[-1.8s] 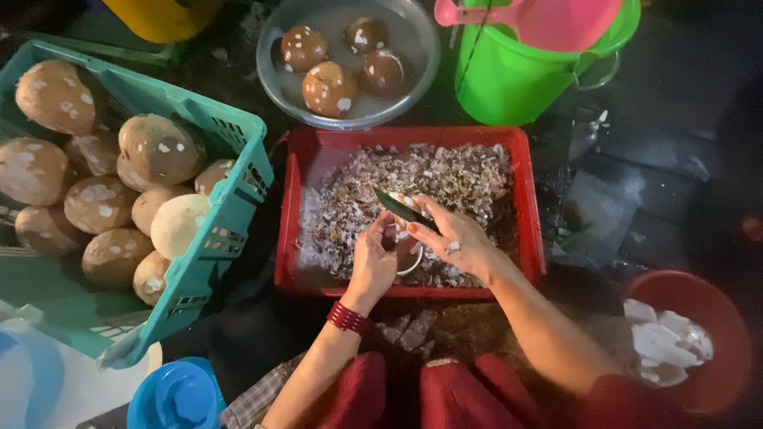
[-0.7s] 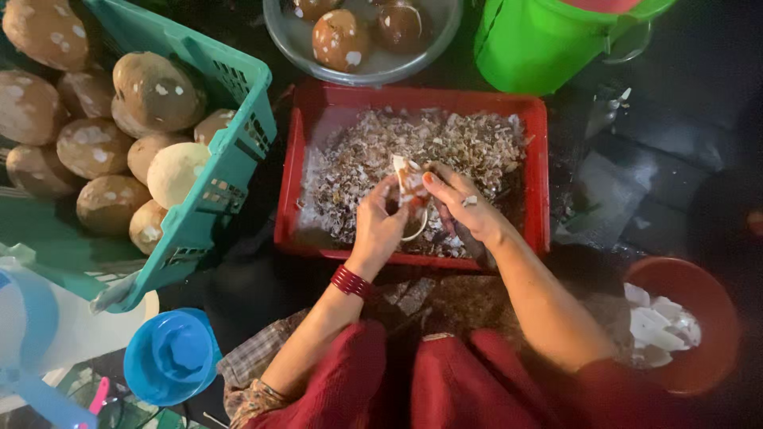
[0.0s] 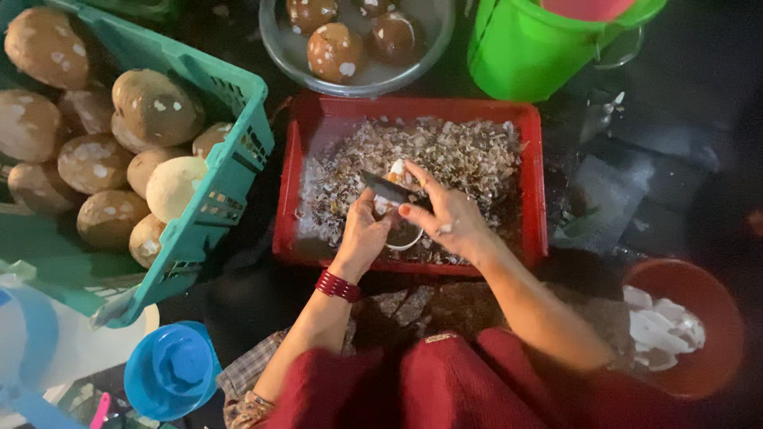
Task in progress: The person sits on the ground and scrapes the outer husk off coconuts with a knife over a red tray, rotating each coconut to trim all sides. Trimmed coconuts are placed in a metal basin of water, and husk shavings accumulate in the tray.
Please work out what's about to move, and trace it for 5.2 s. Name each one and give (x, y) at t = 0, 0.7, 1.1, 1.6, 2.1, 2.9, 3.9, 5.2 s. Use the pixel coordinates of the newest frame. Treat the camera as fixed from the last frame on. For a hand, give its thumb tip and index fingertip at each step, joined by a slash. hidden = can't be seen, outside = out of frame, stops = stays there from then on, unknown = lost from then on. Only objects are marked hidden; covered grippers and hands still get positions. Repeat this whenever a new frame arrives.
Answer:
dark-bladed knife: (401, 195) (474, 173) stops
black-handled peeler: hidden (450, 236) (450, 236) (468, 213) (373, 200) (420, 181) (411, 193) (435, 156)
piece of coconut flesh: (395, 186) (375, 181) (376, 184) (379, 189) (401, 197) (406, 213) (406, 219) (412, 201)
left hand: (400, 209)/(398, 180) (383, 200)/(377, 182) (384, 199)/(382, 182) (386, 202)/(385, 183) (398, 221)/(404, 207) (413, 227)/(421, 201) (409, 227)/(414, 214) (417, 219)/(414, 204)
right hand: (413, 199)/(420, 154) (482, 213)/(464, 206) (472, 204)/(465, 202) (472, 223)/(449, 208) (405, 199)/(402, 184) (408, 189)/(409, 175) (411, 210)/(399, 196) (430, 172)/(416, 165)

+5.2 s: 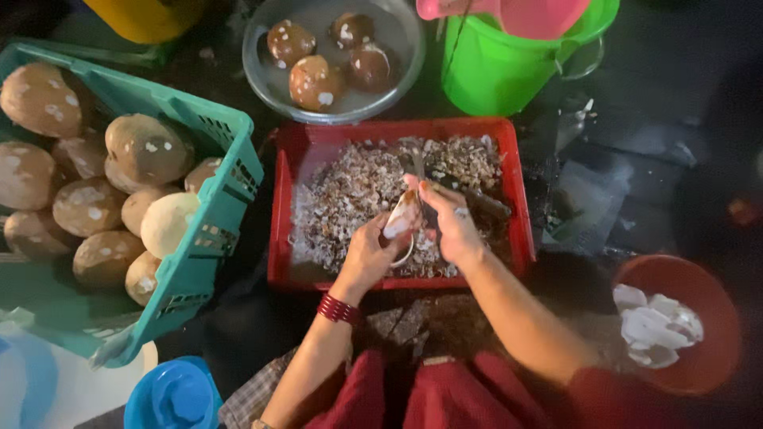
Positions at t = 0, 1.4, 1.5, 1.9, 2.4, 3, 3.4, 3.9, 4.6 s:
black-handled peeler: (418, 173) (415, 181) (379, 199) (413, 180) hidden hidden hidden hidden hidden
piece of coconut flesh: (402, 217) (395, 215) (401, 205) (404, 220) (379, 163) (418, 171) (441, 175) (466, 180) (543, 173)
light brown shelled coconut: (316, 83) (316, 83) (316, 83) (316, 83) (316, 83) (316, 83) (319, 76) (318, 72) (390, 235)
left hand: (408, 235)/(403, 219) (404, 228)/(407, 213) (403, 229)/(406, 214) (411, 234)/(414, 220) (377, 187)/(352, 163) (352, 121)/(351, 126) (322, 95)/(319, 46) (309, 70)/(299, 73) (384, 260)/(367, 202)
right hand: (416, 188)/(403, 182) (405, 194)/(404, 191) (403, 199)/(400, 192) (422, 192)/(419, 197) (394, 165)/(390, 146) (359, 103)/(365, 105) (381, 101)/(384, 94) (468, 180)/(476, 174) (547, 180)/(553, 165)

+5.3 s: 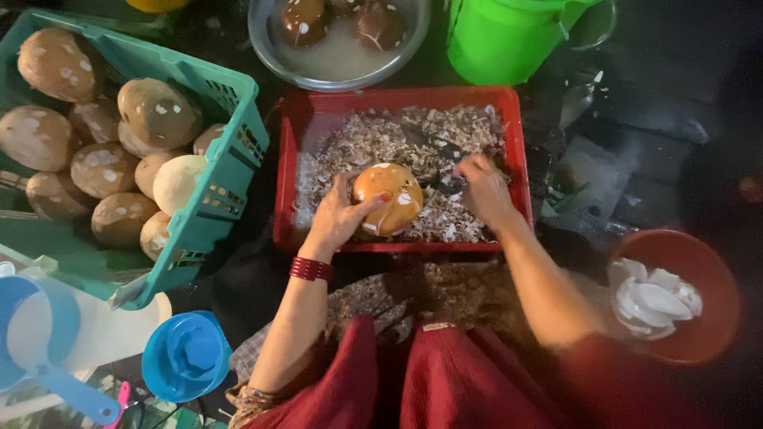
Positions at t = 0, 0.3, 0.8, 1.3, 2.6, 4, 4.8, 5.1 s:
dark-bladed knife: (451, 151) (451, 151) (439, 154) (402, 192) (403, 188) (397, 164) (399, 192) (390, 176)
light brown shelled coconut: (387, 199) (392, 197) (391, 192) (389, 189) stops
left hand: (384, 198)/(360, 171) (407, 203)/(393, 161) (409, 218)/(383, 157) (412, 219)/(376, 162) (404, 205)/(372, 155) (411, 197)/(365, 156) (403, 217)/(374, 152) (404, 213)/(369, 159)
right hand: (483, 185)/(466, 173) (466, 168)/(460, 141) (442, 176)/(444, 149) (405, 203)/(417, 165) (410, 197)/(419, 165) (396, 169)/(416, 158) (412, 200)/(425, 169) (415, 186)/(426, 175)

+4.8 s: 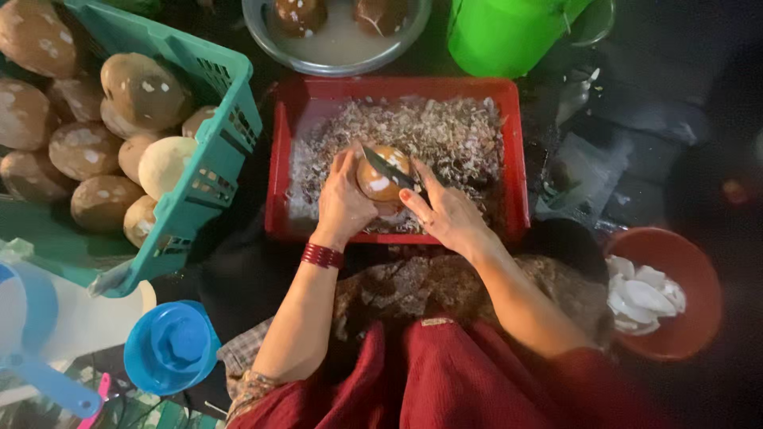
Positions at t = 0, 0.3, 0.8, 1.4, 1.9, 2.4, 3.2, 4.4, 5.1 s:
dark-bladed knife: (401, 179) (395, 163) (443, 219) (448, 219) (386, 191) (385, 169) (431, 211) (432, 219) (394, 169)
light brown shelled coconut: (384, 174) (383, 175) (376, 180) (371, 179) (371, 177) (371, 184) (370, 179) (383, 180) (386, 185)
left hand: (399, 208)/(371, 141) (399, 205)/(365, 148) (394, 205)/(342, 152) (394, 217)/(345, 148) (397, 210)/(355, 146) (402, 211)/(354, 155) (395, 210)/(337, 156) (401, 217)/(371, 146) (397, 216)/(362, 148)
right hand: (407, 192)/(421, 160) (411, 178)/(422, 167) (423, 167)/(408, 161) (429, 174)/(415, 180) (391, 201)/(400, 156) (392, 188)/(403, 171) (420, 162)/(412, 153) (411, 160)/(410, 159) (404, 193)/(417, 175)

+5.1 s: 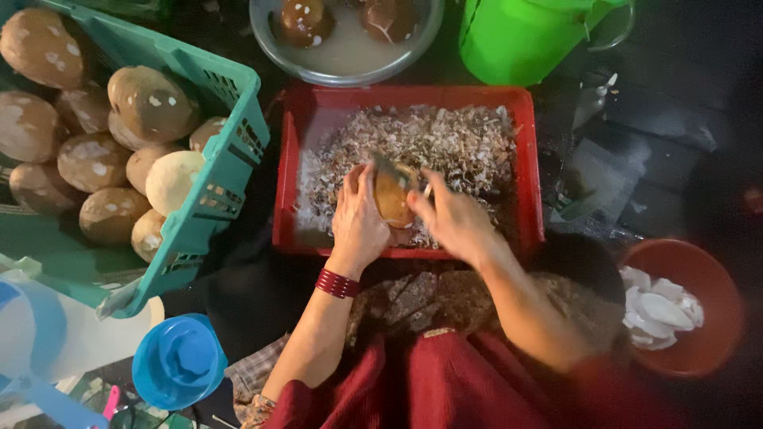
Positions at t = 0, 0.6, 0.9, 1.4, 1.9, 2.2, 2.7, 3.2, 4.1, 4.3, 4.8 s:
dark-bladed knife: (403, 179) (405, 193) (451, 231) (452, 232) (402, 207) (447, 235) (454, 218) (460, 148) (441, 132) stops
black-handled peeler: hidden hidden hidden hidden hidden hidden hidden hidden (434, 180) (383, 179) (423, 191)
left hand: (406, 228)/(371, 160) (408, 232)/(371, 161) (410, 235)/(381, 164) (409, 233)/(380, 167) (416, 231)/(380, 156) (416, 236)/(391, 169) (419, 224)/(376, 161) (433, 220)/(365, 167) (425, 232)/(389, 167) (419, 226)/(380, 171) (419, 235)/(390, 174)
right hand: (414, 205)/(426, 185) (408, 205)/(424, 171) (417, 180)/(417, 178) (428, 172)/(428, 169) (408, 206)/(421, 166) (423, 186)/(432, 182) (433, 163)/(432, 190) (477, 190)/(465, 168) (432, 165)/(409, 172) (414, 185)/(413, 179) (409, 186)/(399, 195)

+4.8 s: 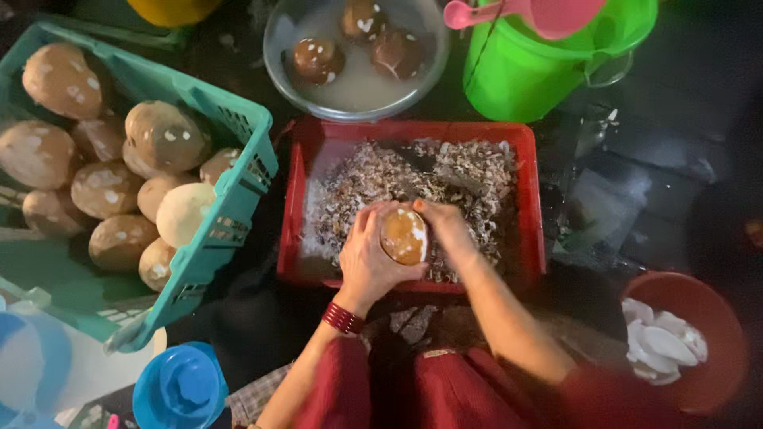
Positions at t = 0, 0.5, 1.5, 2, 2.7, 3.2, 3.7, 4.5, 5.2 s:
black-handled peeler: (427, 220) (408, 208) (378, 225) (408, 212) (414, 204) (411, 202) (411, 210) (412, 199) (410, 203)
left hand: (422, 266)/(395, 207) (420, 266)/(388, 202) (418, 260)/(397, 202) (418, 252)/(389, 195) (416, 263)/(395, 214) (418, 262)/(385, 202) (416, 272)/(386, 205) (409, 266)/(389, 205) (403, 272)/(366, 193)
right hand: (413, 216)/(402, 224) (415, 212)/(411, 202) (401, 232)/(399, 215) (416, 217)/(411, 195) (413, 211)/(408, 225) (420, 216)/(411, 211) (412, 223)/(408, 217) (416, 205)/(411, 204) (416, 213)/(408, 211)

